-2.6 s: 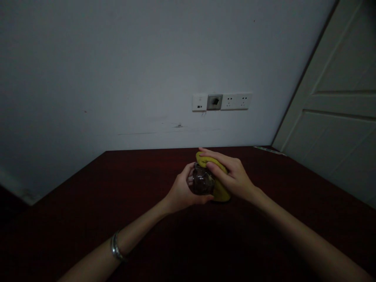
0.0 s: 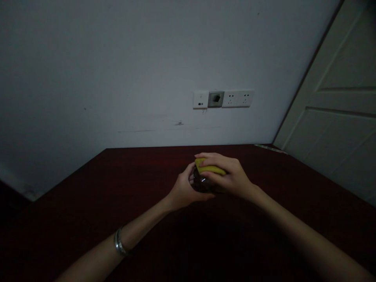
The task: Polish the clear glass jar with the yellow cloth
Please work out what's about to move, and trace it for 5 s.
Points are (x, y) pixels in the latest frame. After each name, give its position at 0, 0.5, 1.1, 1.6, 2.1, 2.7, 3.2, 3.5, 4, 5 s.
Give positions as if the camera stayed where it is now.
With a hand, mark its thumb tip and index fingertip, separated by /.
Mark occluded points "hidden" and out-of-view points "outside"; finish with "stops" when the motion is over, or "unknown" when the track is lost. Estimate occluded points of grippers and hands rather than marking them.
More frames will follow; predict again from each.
clear glass jar: (201, 179) (194, 180) (195, 180) (202, 179) (202, 178) (200, 177) (196, 173) (200, 173) (201, 171) (197, 174)
yellow cloth: (211, 168) (202, 177) (205, 173) (213, 169) (216, 170) (212, 169) (209, 168) (214, 172) (215, 171) (208, 169)
left hand: (216, 199)/(205, 164) (215, 198)/(206, 170) (215, 194)/(204, 165) (215, 198)/(203, 163) (216, 197)/(204, 162) (215, 193)/(202, 161) (211, 187)/(200, 160) (210, 187)/(200, 163) (212, 188)/(201, 163) (214, 189)/(203, 163)
right hand: (204, 175)/(198, 168) (200, 186)/(193, 179) (200, 183)/(194, 178) (203, 170)/(198, 166) (203, 166)/(198, 162) (202, 170)/(197, 165) (203, 173)/(196, 168) (206, 170)/(198, 162) (209, 161)/(202, 154) (205, 176)/(195, 170)

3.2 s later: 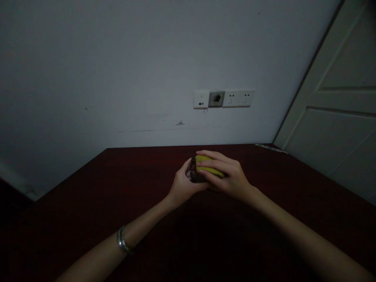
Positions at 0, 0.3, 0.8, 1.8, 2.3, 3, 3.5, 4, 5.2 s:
clear glass jar: (196, 172) (201, 171) (201, 169) (198, 172) (193, 173) (195, 174) (200, 179) (203, 173) (210, 162)
yellow cloth: (210, 167) (214, 170) (216, 170) (209, 167) (202, 171) (203, 169) (203, 167) (217, 167) (222, 165)
left hand: (212, 185)/(200, 159) (211, 185)/(201, 162) (212, 186)/(202, 162) (214, 187)/(204, 162) (214, 186)/(204, 160) (214, 187)/(203, 159) (218, 197)/(207, 163) (215, 194)/(206, 162) (214, 190)/(200, 155)
right hand: (204, 172)/(197, 167) (207, 169)/(199, 161) (209, 159)/(202, 153) (205, 174)/(195, 168) (204, 180)/(192, 176) (204, 176)/(193, 171) (206, 175)/(193, 167) (209, 179)/(201, 153) (207, 171)/(211, 138)

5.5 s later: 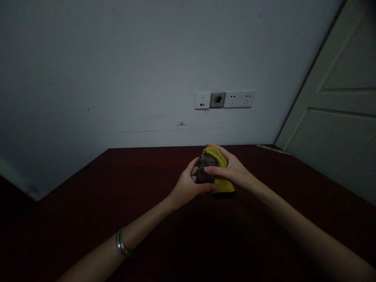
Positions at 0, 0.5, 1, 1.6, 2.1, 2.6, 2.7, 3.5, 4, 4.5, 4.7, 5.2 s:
clear glass jar: (206, 169) (204, 171) (196, 173) (201, 173) (202, 172) (203, 171) (204, 170) (203, 169) (204, 168) (203, 169) (204, 169) (201, 172)
yellow cloth: (219, 169) (219, 170) (204, 171) (211, 164) (218, 169) (220, 167) (220, 168) (218, 166) (219, 170) (218, 170) (220, 171) (215, 168)
right hand: (205, 169)/(205, 147) (206, 165)/(203, 148) (205, 183)/(195, 173) (208, 172)/(199, 163) (211, 164)/(202, 155) (214, 160)/(205, 151) (215, 157)/(206, 149) (212, 161)/(206, 150) (212, 154)/(206, 147) (211, 156)/(205, 149) (212, 151)/(206, 146) (213, 168)/(201, 161)

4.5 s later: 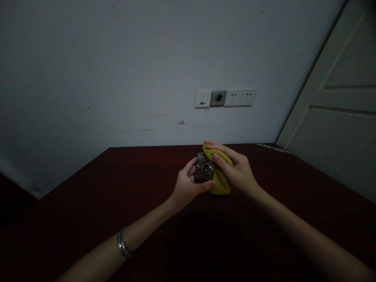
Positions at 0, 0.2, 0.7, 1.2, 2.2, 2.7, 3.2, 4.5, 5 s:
clear glass jar: (204, 168) (205, 169) (202, 171) (197, 172) (203, 174) (206, 174) (200, 177) (199, 171) (201, 171)
yellow cloth: (219, 170) (220, 170) (216, 168) (206, 170) (216, 169) (223, 172) (209, 168) (211, 168) (216, 166)
left hand: (216, 184)/(204, 160) (217, 187)/(204, 159) (217, 185)/(202, 159) (215, 184)/(199, 158) (218, 188)/(200, 158) (218, 192)/(201, 159) (217, 191)/(203, 159) (215, 187)/(203, 159) (217, 187)/(205, 159)
right hand: (212, 156)/(205, 149) (213, 151)/(207, 146) (214, 168)/(202, 161) (211, 178)/(196, 173) (212, 170)/(199, 165) (212, 156)/(203, 152) (211, 176)/(198, 170) (214, 175)/(204, 169) (214, 170)/(204, 161)

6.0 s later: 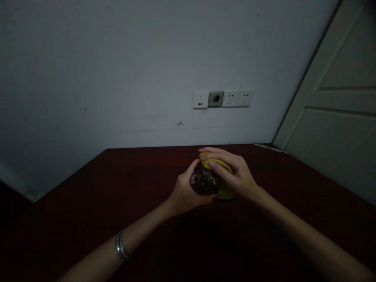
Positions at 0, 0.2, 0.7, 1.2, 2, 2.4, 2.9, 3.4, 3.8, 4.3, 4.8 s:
clear glass jar: (204, 179) (200, 180) (198, 169) (198, 169) (201, 173) (198, 176) (201, 180) (200, 182) (198, 182) (193, 180) (195, 178)
yellow cloth: (220, 172) (209, 172) (213, 168) (208, 166) (217, 173) (218, 177) (220, 181) (218, 180) (213, 177) (203, 174) (210, 172)
left hand: (217, 198)/(202, 160) (217, 195)/(204, 161) (209, 180)/(203, 166) (209, 176)/(204, 170) (210, 197)/(206, 162) (209, 201)/(199, 162) (213, 207)/(199, 162) (212, 205)/(200, 164) (211, 203)/(198, 164) (209, 197)/(196, 164) (211, 198)/(196, 162)
right hand: (211, 165)/(201, 160) (208, 181)/(196, 175) (204, 188)/(197, 152) (200, 184)/(197, 150) (201, 175)/(200, 151) (203, 186)/(197, 154) (206, 162)/(196, 156) (203, 166)/(195, 158) (204, 177)/(193, 166) (204, 183)/(192, 172) (204, 182)/(196, 169)

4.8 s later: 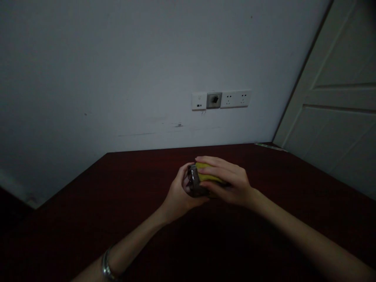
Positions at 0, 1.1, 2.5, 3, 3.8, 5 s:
clear glass jar: (196, 180) (199, 181) (196, 179) (198, 179) (196, 176) (199, 187)
yellow cloth: (209, 174) (216, 183) (212, 175) (212, 177) (209, 177) (214, 183)
left hand: (212, 200)/(195, 165) (210, 200)/(196, 166) (208, 199)/(196, 168) (209, 199)/(198, 168) (206, 194)/(199, 168) (211, 203)/(201, 169)
right hand: (204, 185)/(196, 171) (205, 171)/(197, 164) (204, 176)/(196, 170) (205, 172)/(199, 166) (203, 166)/(198, 161) (202, 177)/(193, 173)

